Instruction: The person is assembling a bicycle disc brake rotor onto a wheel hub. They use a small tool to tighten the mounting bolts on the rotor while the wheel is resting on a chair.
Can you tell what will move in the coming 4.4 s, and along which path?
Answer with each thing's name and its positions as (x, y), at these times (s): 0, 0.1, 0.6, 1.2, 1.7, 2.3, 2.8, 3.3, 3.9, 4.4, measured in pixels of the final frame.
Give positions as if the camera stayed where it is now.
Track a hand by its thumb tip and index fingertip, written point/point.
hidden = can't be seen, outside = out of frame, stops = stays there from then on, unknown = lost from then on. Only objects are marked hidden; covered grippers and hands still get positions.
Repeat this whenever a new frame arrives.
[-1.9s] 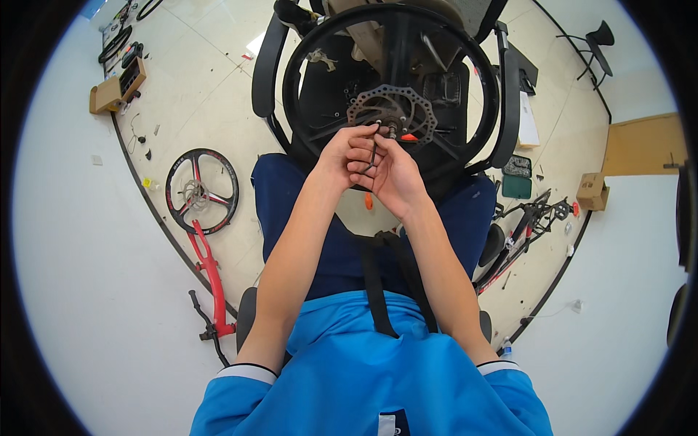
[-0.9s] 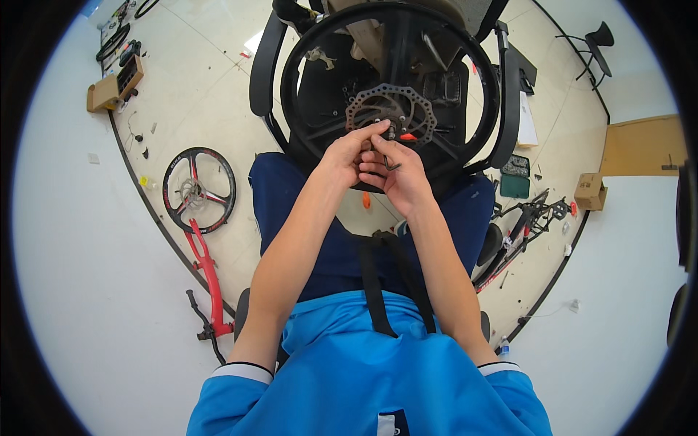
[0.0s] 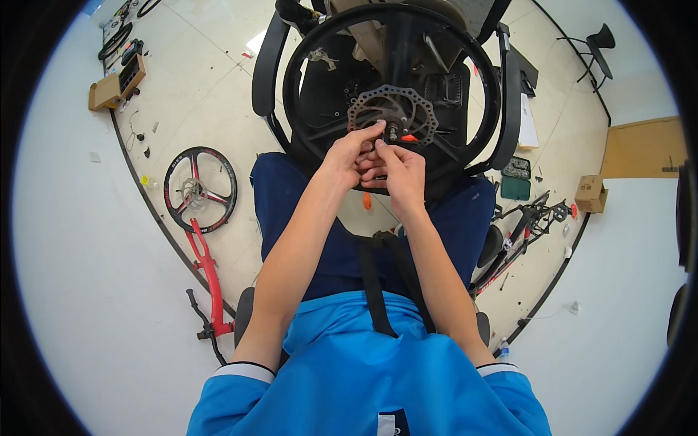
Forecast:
small black L-shaped hex key: (380, 146) (381, 142) (374, 167) (414, 181) (408, 128) (414, 120) (413, 132) (412, 127) (412, 135) (411, 129)
left hand: (380, 126)/(372, 139) (377, 121)/(376, 133) (358, 151)/(363, 154) (412, 198)/(409, 194) (401, 131)/(402, 119) (404, 127)/(403, 124) (400, 131)/(400, 127) (399, 133)/(401, 126) (400, 141)/(400, 134) (405, 141)/(403, 138)
right hand: (379, 140)/(368, 157) (381, 137)/(367, 156) (384, 183)/(382, 188) (417, 161)/(412, 160) (421, 132)/(420, 127) (425, 120)/(436, 111) (422, 123)/(440, 122) (420, 132)/(435, 128) (422, 137)/(435, 133) (421, 129)/(428, 119)

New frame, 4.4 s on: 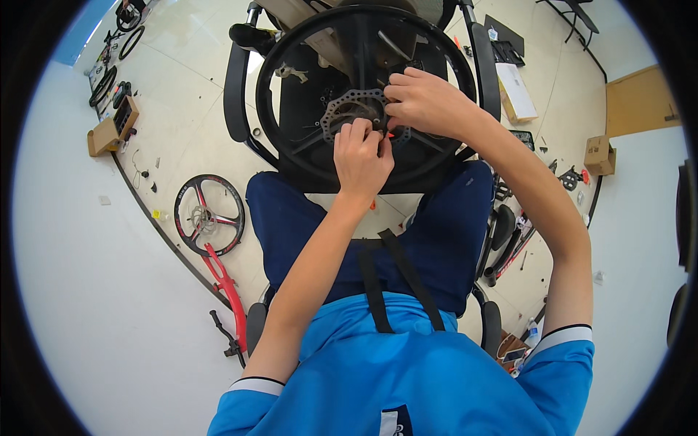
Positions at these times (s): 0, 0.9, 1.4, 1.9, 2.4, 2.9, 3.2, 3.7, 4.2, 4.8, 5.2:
small black L-shaped hex key: (386, 128) (388, 132) (388, 132) (382, 161) (386, 143) (386, 147) (388, 145) (371, 145) stops
left hand: (384, 141)/(380, 139) (384, 140)/(381, 138) (382, 142)/(381, 138) (370, 164)/(370, 158) (374, 149)/(373, 146) (374, 150)/(373, 149) (374, 149)/(374, 146) (359, 144)/(359, 138) stops
right hand: (396, 126)/(401, 115) (397, 129)/(401, 120) (395, 132)/(402, 124) (393, 167)/(395, 158) (399, 148)/(401, 138) (400, 149)/(405, 142) (399, 150)/(402, 141) (383, 149)/(387, 140) (386, 145)/(387, 133) (390, 143)/(397, 136) (390, 150)/(397, 145)

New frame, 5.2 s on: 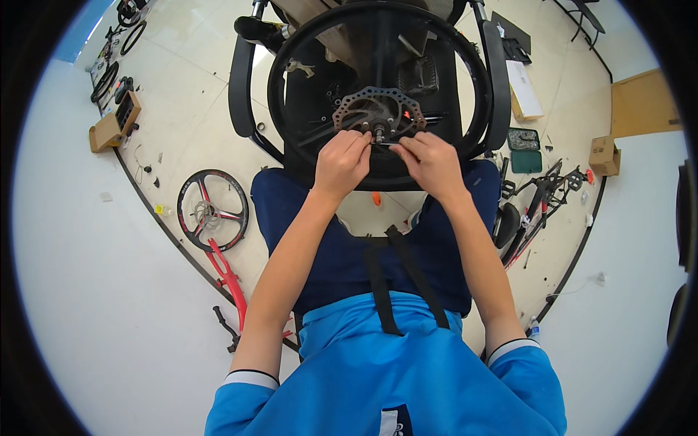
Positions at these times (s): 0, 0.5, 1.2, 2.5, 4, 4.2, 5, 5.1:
small black L-shaped hex key: (383, 144) (381, 148) (372, 152) (365, 171) hidden hidden hidden hidden
left hand: (366, 145)/(369, 139) (362, 143)/(366, 137) (360, 146)/(360, 139) (345, 100)/(344, 109) (368, 135)/(364, 138) (368, 135)/(364, 138) (364, 93)/(358, 85) (378, 90)/(376, 94)
right hand: (396, 150)/(403, 144) (391, 152)/(399, 150) (378, 169)/(378, 172) (364, 171)/(368, 193) (354, 160)/(347, 162) (369, 171)/(365, 172) (325, 136)/(310, 155) (326, 134)/(311, 148)

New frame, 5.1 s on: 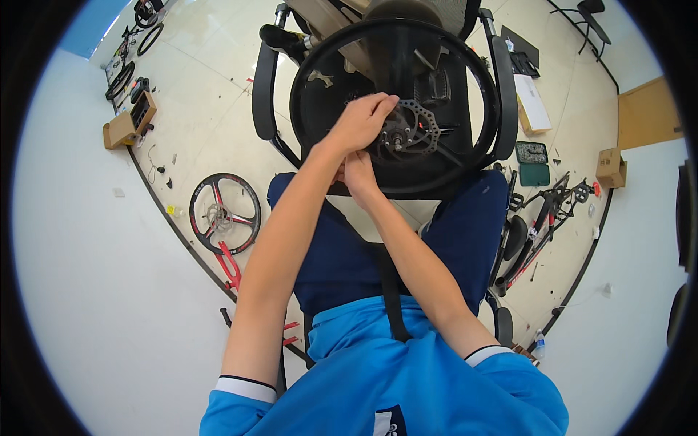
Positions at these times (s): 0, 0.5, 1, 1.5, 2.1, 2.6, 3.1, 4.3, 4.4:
small black L-shaped hex key: hidden hidden hidden (417, 174) (413, 137) (410, 139) (411, 137) (445, 195) (449, 193)
left hand: (395, 100)/(392, 104) (393, 100)/(386, 116) (357, 153)/(350, 143) (411, 164)/(413, 176) (406, 141)/(405, 129) (403, 140)/(406, 133) (403, 139)/(405, 132) (374, 203)/(371, 201) (377, 209)/(374, 207)
right hand: (343, 141)/(328, 154) (345, 124)/(329, 125) (340, 193)/(346, 215) (428, 180)/(434, 173) (423, 143)/(421, 134) (412, 148)/(414, 146) (415, 141)/(422, 141) (445, 190)/(441, 199) (451, 190)/(446, 199)

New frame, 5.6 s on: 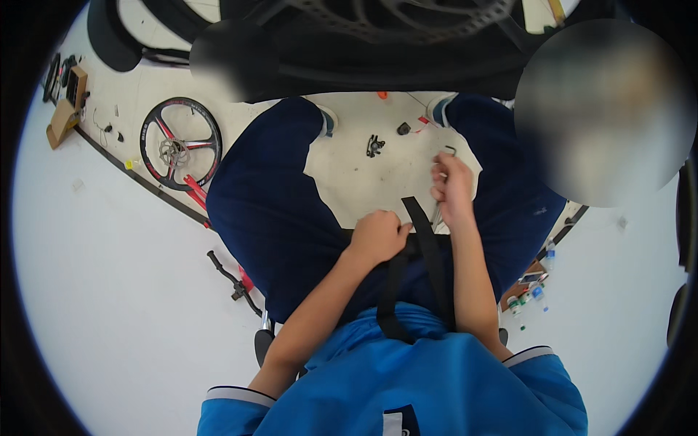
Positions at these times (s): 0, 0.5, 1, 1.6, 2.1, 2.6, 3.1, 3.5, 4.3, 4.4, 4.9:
small black L-shaped hex key: (450, 152) hidden hidden (386, 171) (364, 163) (369, 128) (356, 164) (357, 141) (429, 82) (430, 80) (470, 131)
small rotor mounting bolt: hidden hidden hidden hidden (352, 139) (361, 137) (359, 183) (371, 157) (401, 94) (396, 92) (427, 138)
left hand: (406, 227)/(393, 234) (384, 253)/(383, 245) (351, 234)/(345, 221) (367, 230)/(364, 219) (360, 229)/(355, 217) (388, 237)/(386, 227) (406, 258)/(397, 250) (405, 257)/(410, 252) (419, 164)/(413, 155) (418, 157)/(412, 149) (426, 147)/(429, 133)
right hand: (438, 152)/(432, 160) (369, 181)/(377, 185) (373, 171)/(374, 176) (367, 155)/(368, 158) (351, 138)/(356, 143) (357, 131)/(362, 136) (358, 182)/(357, 171) (366, 157)/(366, 147) (398, 97)/(398, 92) (399, 93)/(399, 86) (432, 135)/(432, 134)

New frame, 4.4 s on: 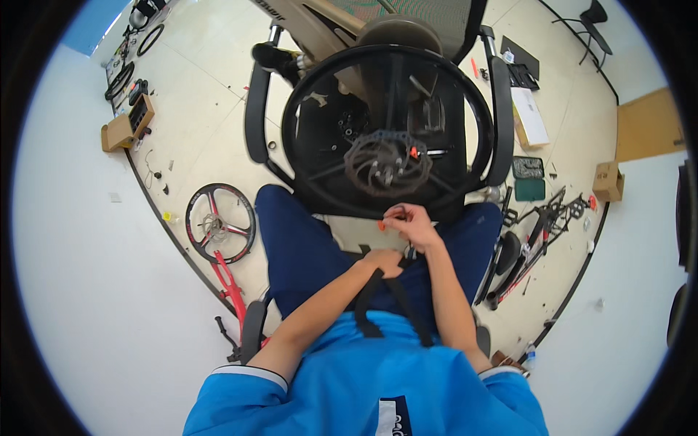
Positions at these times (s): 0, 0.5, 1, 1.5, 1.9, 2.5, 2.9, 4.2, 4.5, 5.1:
small black L-shaped hex key: (405, 215) (419, 240) (418, 225) (420, 234) (422, 230) (424, 231) (420, 237) (415, 237) stops
small rotor mounting bolt: (385, 221) (396, 244) (399, 226) (381, 176) (384, 174) (394, 185) (391, 188) (398, 167) stops
left hand: (399, 267)/(396, 262) (394, 249)/(396, 241) (396, 233)/(396, 223) (378, 181)/(376, 173) (382, 178)/(378, 169) (388, 186)/(387, 179) (387, 190)/(386, 181) (395, 169)/(393, 165) stops
right hand: (387, 222)/(387, 218) (398, 243)/(399, 243) (404, 226)/(400, 224) (411, 232)/(406, 236) (416, 226)/(409, 230) (417, 227)/(410, 232) (412, 234)/(406, 239) (409, 234)/(402, 237) stops

